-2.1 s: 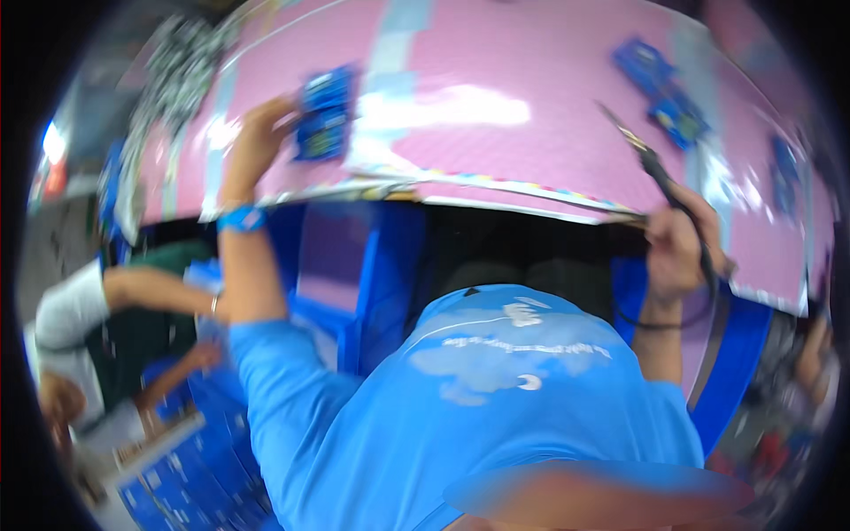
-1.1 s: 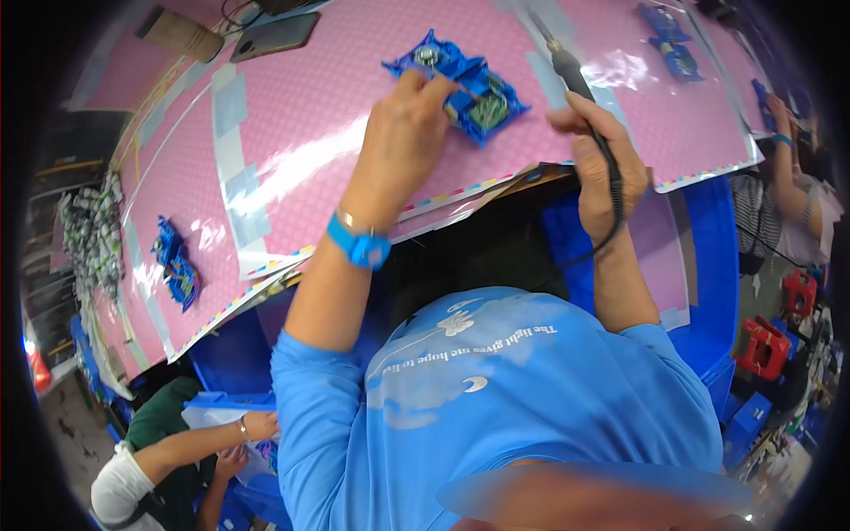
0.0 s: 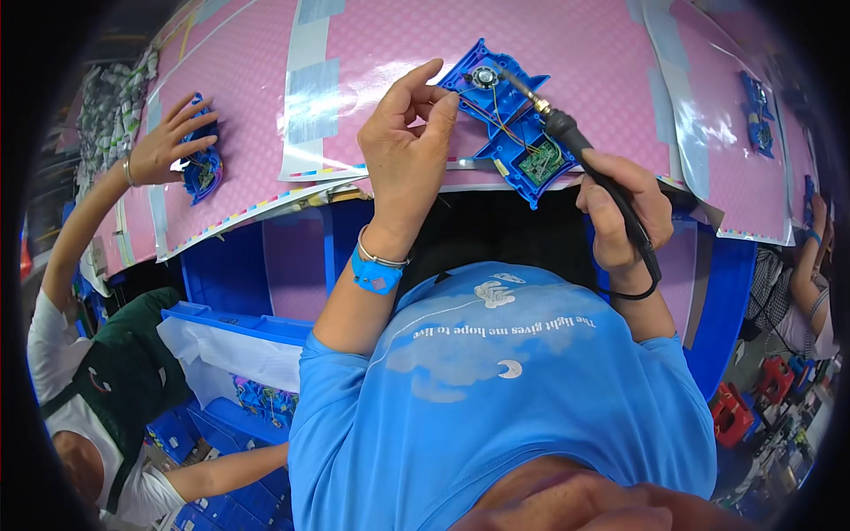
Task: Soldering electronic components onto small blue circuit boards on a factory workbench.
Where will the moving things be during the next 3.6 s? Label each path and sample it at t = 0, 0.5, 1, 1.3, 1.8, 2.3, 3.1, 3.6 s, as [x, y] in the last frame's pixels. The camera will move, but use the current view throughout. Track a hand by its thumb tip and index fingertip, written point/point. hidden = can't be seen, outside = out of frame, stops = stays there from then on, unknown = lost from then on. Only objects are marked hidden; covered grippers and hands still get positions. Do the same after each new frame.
black soldering iron: [568, 135] [557, 139] [563, 138] [558, 136] [541, 130] stops
thin solder wire: [441, 104] [453, 98] [454, 88] [445, 91] [444, 93] [443, 96] [460, 132] [460, 130]
left hand: [455, 99]/[441, 65] [463, 98]/[448, 68] [456, 98]/[447, 76] [442, 98]/[434, 70] [441, 107]/[437, 71] [442, 106]/[426, 62] [458, 121]/[462, 107] [455, 119]/[460, 107]
right hand: [592, 188]/[589, 154] [585, 188]/[578, 151] [589, 184]/[583, 151] [593, 180]/[583, 144] [573, 163]/[559, 132] [576, 164]/[563, 132] [582, 167]/[568, 132] [574, 162]/[561, 133]

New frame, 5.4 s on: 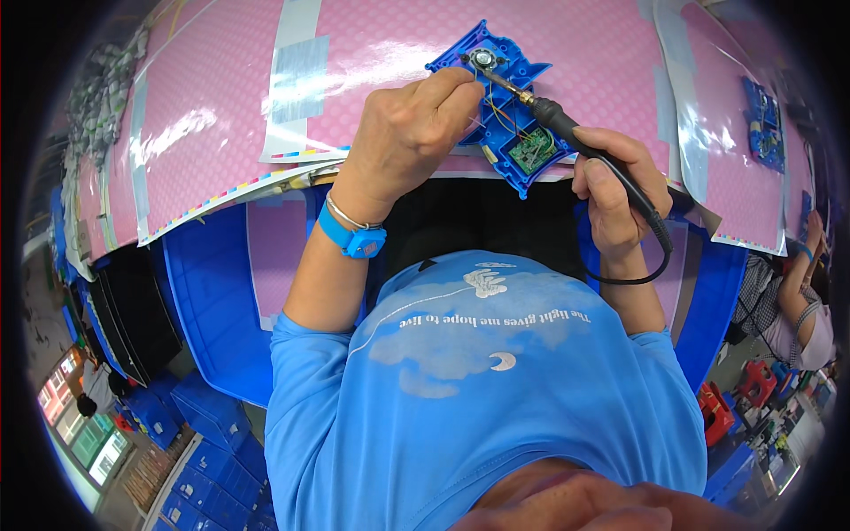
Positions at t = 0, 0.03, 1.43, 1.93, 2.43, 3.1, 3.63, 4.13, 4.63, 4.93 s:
black soldering iron: [559, 125] [559, 125] [607, 117] [616, 121] [556, 82] [455, 87] [460, 85] [454, 88] [553, 87] [541, 75]
blue plastic casing with circuit board: [502, 109] [502, 109] [503, 107] [291, 75] [190, 105] stops
blue plastic casing with circuit board: [758, 122] [758, 122] [758, 122] [758, 122] [758, 122] [758, 122] [707, 87] [460, 70] [442, 70] [453, 70]
blue plastic casing with circuit board: hidden hidden hidden hidden hidden [759, 127] [718, 100] [526, 39] stops
thin solder wire: [474, 122] [474, 122] hidden hidden hidden hidden hidden [434, 164] [407, 149] [392, 141]
left hand: [470, 107]/[470, 95] [470, 107]/[471, 96] [471, 147]/[488, 122] [243, 91]/[256, 76] [375, 146]/[381, 114] [466, 142]/[447, 128] [467, 154]/[448, 135] [479, 181]/[465, 164] [415, 123]/[426, 91] [429, 109]/[448, 82]
right hand: [593, 164]/[581, 133] [593, 163]/[581, 133] [638, 163]/[628, 126] [628, 163]/[622, 127] [546, 137]/[554, 89] [764, 115]/[782, 111] [715, 75]/[720, 67] [548, 82]/[526, 12] [511, 142]/[528, 99] [509, 137]/[522, 91]

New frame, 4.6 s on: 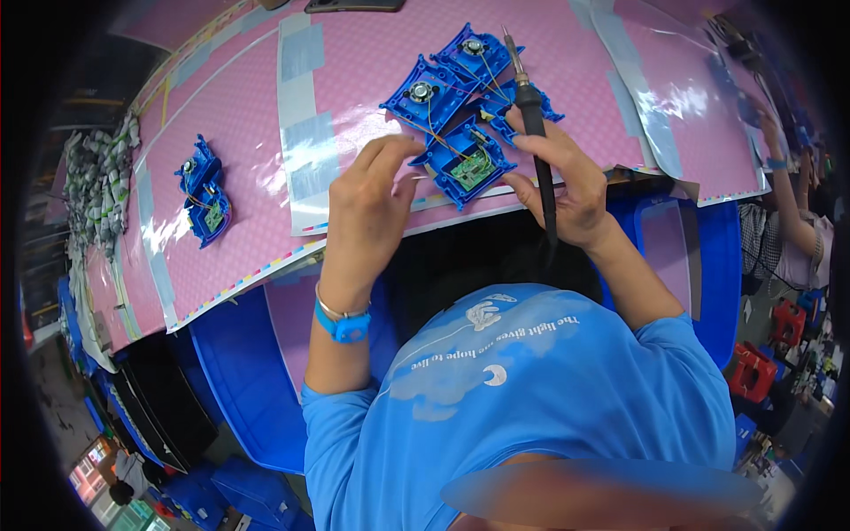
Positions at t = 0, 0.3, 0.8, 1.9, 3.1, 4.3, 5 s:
black soldering iron: [534, 122] [521, 113] [517, 135] [508, 155] [487, 172] [471, 170] [478, 168]
blue plastic casing with circuit board: [446, 130] [451, 127] [447, 157] [443, 163] stops
thin solder wire: [427, 204] [411, 200] [387, 193] [376, 179] [390, 156] [381, 162] [400, 201]
left hand: [426, 180]/[431, 150] [433, 165]/[446, 138] [416, 206]/[401, 179] [366, 186]/[366, 155] [389, 163]/[365, 142] [382, 164]/[361, 141] [396, 185]/[394, 169]
right hand: [510, 178]/[518, 138] [506, 174]/[510, 132] [506, 182]/[507, 157] [528, 216]/[517, 177] [522, 204]/[511, 171] [504, 194]/[490, 166] [516, 196]/[500, 165]

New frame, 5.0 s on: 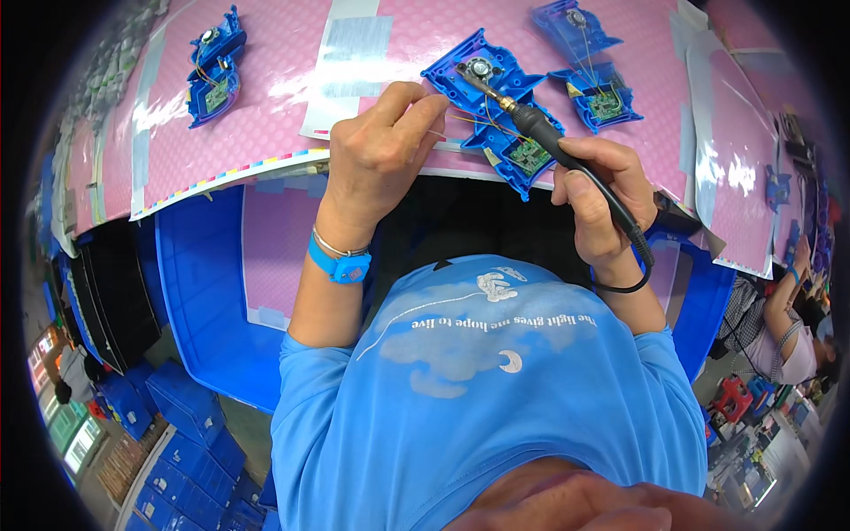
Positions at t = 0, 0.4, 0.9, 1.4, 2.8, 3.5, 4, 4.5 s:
black soldering iron: [542, 133] [537, 130] [539, 130] [541, 134] [555, 137] [566, 138] [592, 139] [635, 151]
blue plastic casing with circuit board: [499, 113] [499, 113] [499, 113] [499, 113] [499, 113] [499, 113] [501, 110] [353, 45]
thin solder wire: [437, 134] [438, 132] [438, 133] [439, 132] [465, 145] [466, 138] [443, 154] hidden
left hand: [438, 116]/[446, 99] [443, 106]/[446, 96] [442, 107]/[445, 97] [438, 111]/[445, 98] [461, 111]/[468, 95] [464, 108]/[468, 97] [457, 141]/[470, 121] [304, 55]/[330, 39]
right hand: [571, 178]/[565, 140] [564, 169]/[557, 135] [566, 171]/[560, 136] [570, 176]/[562, 139] [584, 180]/[577, 142] [594, 188]/[592, 145] [617, 188]/[612, 147] [657, 196]/[654, 158]

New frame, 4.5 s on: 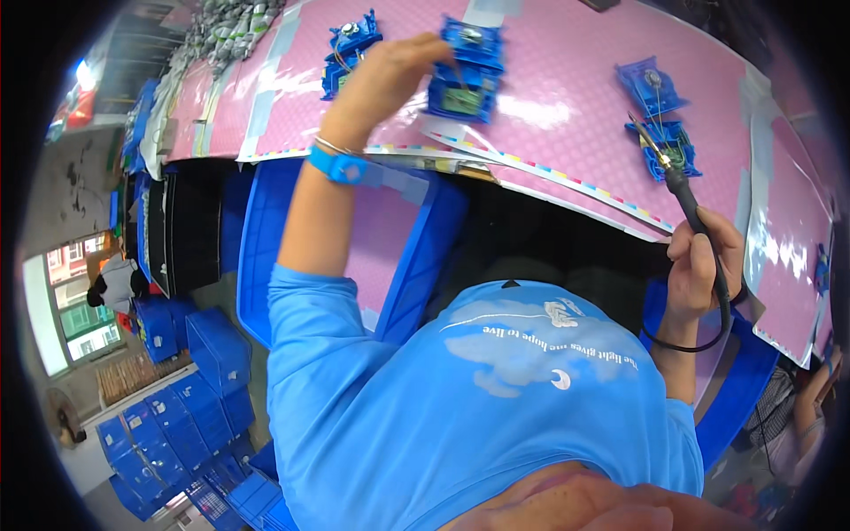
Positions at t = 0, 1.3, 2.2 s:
black soldering iron: [685, 196] [631, 160] [609, 184]
blue plastic casing with circuit board: [466, 70] [386, 57] [386, 57]
blue plastic casing with circuit board: [659, 118] [574, 151] [573, 153]
left hand: [425, 69]/[448, 61] [508, 153]/[513, 121] [519, 139]/[516, 106]
right hand: [701, 239]/[701, 204] [600, 222]/[614, 176] [630, 233]/[620, 203]

